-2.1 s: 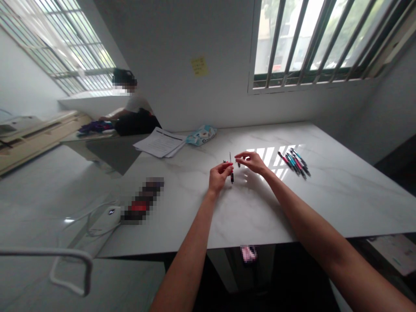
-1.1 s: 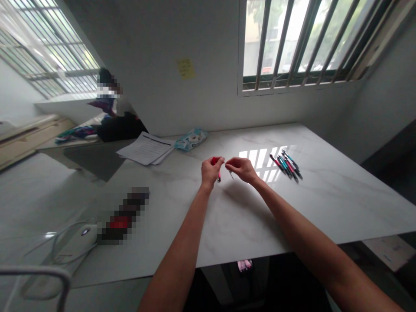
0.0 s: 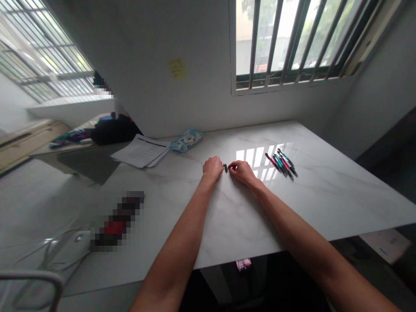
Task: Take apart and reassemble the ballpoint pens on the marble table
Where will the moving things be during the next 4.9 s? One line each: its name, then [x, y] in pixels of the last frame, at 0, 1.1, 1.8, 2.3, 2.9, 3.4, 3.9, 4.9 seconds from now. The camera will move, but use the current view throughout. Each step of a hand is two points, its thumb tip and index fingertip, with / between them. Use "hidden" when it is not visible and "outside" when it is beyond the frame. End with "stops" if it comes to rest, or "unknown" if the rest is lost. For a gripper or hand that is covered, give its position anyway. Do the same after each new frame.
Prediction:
red pen barrel: hidden [219, 163] [228, 160] [237, 155] [237, 167] [230, 168] stops
left hand: [221, 167]/[220, 166] [214, 152]/[220, 155] [225, 166]/[222, 165] [222, 167]/[221, 164] [223, 169]/[225, 168] [221, 169]/[222, 165] [229, 179]/[227, 175] [214, 168]/[213, 173]
right hand: [231, 169]/[228, 168] [216, 168]/[219, 167] [229, 155]/[229, 156] [236, 156]/[237, 157] [236, 165]/[238, 167] [230, 168]/[229, 167] [230, 169]/[228, 168] [272, 155]/[264, 149]

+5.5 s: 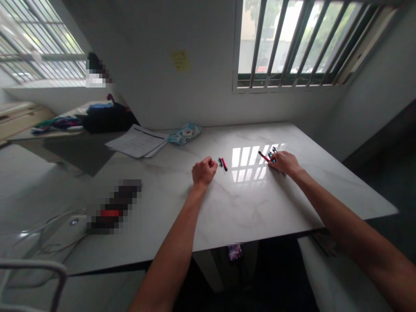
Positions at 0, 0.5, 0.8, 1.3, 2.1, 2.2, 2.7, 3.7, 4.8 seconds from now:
red ballpoint pen: [266, 159] [234, 158] [226, 164] [226, 163] [215, 165] [213, 164] [207, 163] [218, 161] [224, 166]
black pen grip: [261, 153] [251, 156] [243, 158] [229, 162] [217, 155] [214, 154] [207, 151] [219, 156] [225, 156]
left hand: [214, 162]/[213, 167] [230, 165]/[227, 157] [226, 167]/[227, 164] [225, 165]/[227, 164] [216, 159]/[218, 162] [214, 159]/[216, 160] [207, 159]/[209, 158] [218, 161]/[218, 162] [227, 164]/[228, 165]
right hand: [270, 163]/[272, 162] [240, 150]/[240, 153] [228, 156]/[230, 164] [231, 155]/[234, 163] [235, 160]/[235, 158] [236, 163]/[234, 160] [230, 159]/[229, 156] [221, 160]/[225, 163] [224, 161]/[223, 152]

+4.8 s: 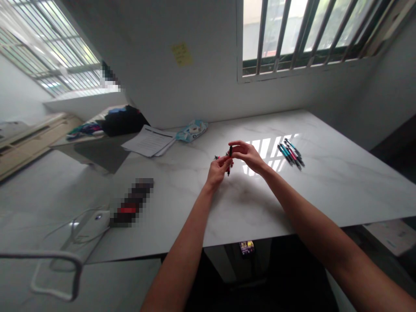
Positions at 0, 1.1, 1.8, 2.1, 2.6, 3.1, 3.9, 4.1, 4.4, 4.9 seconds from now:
red ballpoint pen: [229, 161] [232, 162] [234, 168] [231, 166] [229, 166] [228, 166] [223, 159] [214, 158] [212, 158] [207, 157]
thin pen refill: hidden hidden [234, 152] [230, 150] [227, 149] [227, 148] [239, 143] [228, 156] [229, 165] [238, 163]
black pen grip: [231, 151] [232, 150] [246, 143] [244, 153] [241, 155] stops
left hand: [233, 158]/[235, 160] [234, 159]/[237, 160] [237, 161]/[240, 160] [233, 159]/[236, 158] [231, 157]/[234, 157] [231, 157]/[234, 156] [228, 157]/[228, 160] [224, 153]/[222, 152] [222, 153]/[221, 154] [217, 152]/[215, 153]
right hand: [230, 156]/[228, 146] [230, 157]/[228, 146] [244, 147]/[244, 139] [242, 158]/[241, 150] [243, 159]/[238, 145] [238, 154]/[236, 146] [237, 143]/[236, 144] [227, 155]/[228, 156] [224, 162]/[225, 163] [233, 156]/[233, 152]

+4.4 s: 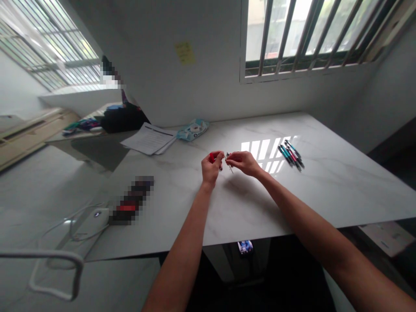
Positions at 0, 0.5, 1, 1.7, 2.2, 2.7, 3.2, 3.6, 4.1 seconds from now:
red ballpoint pen: [213, 157] [208, 157] [217, 156] [236, 145] [234, 147] [231, 148] [228, 151] [241, 150] [252, 152]
thin pen refill: [230, 165] [239, 163] [245, 159] hidden hidden hidden hidden hidden hidden
left hand: [224, 152]/[223, 153] [219, 152]/[217, 152] [226, 155]/[225, 155] [238, 152]/[236, 147] [236, 152]/[234, 151] [236, 146]/[240, 143] [227, 148]/[223, 146] [243, 158]/[237, 157] [237, 155]/[234, 155]
right hand: [226, 162]/[226, 162] [234, 156]/[234, 152] [247, 154]/[246, 154] [245, 156]/[243, 155] [245, 156]/[243, 155] [238, 151]/[239, 152] [230, 155]/[232, 154] [242, 144]/[241, 141] [252, 153]/[252, 153]

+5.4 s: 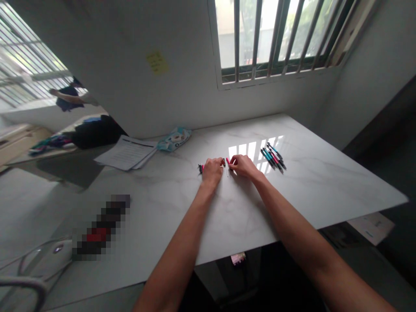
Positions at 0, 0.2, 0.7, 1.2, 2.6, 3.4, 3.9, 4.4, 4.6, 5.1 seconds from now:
bunch of colored pens: [273, 157] [273, 157] [273, 157] [273, 157] [275, 156] [226, 146] [223, 149] [227, 149] stops
left hand: [220, 166]/[225, 164] [219, 166]/[224, 165] [221, 168]/[224, 167] [225, 169]/[225, 163] [192, 167]/[192, 168] [190, 170]/[191, 172] [189, 170]/[190, 172] [205, 167]/[213, 171] [197, 163]/[205, 167] [215, 177]/[219, 173]
right hand: [231, 165]/[231, 165] [231, 165]/[231, 165] [230, 165]/[231, 165] [229, 164]/[231, 164] [271, 159]/[278, 153] [233, 146]/[230, 145] [225, 147]/[222, 140] [209, 175]/[200, 170] [214, 178]/[199, 170] [217, 167]/[227, 177]

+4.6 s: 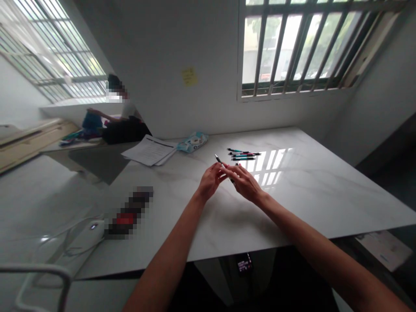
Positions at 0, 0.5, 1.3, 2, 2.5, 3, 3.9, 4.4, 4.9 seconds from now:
black ballpoint pen: [225, 168] [231, 172] [234, 175] [226, 169] [226, 163] [237, 163] [237, 168] stops
left hand: [219, 162]/[224, 167] [233, 177]/[236, 174] [234, 175]/[235, 184] [226, 168]/[230, 169] [226, 163]/[230, 163] [239, 163]/[240, 167] [240, 168]/[240, 167] stops
right hand: [232, 177]/[220, 169] [236, 167]/[244, 178] [237, 170]/[238, 168] [252, 168]/[250, 163] [247, 162]/[245, 160] [238, 162]/[244, 169] [237, 163]/[234, 154] stops

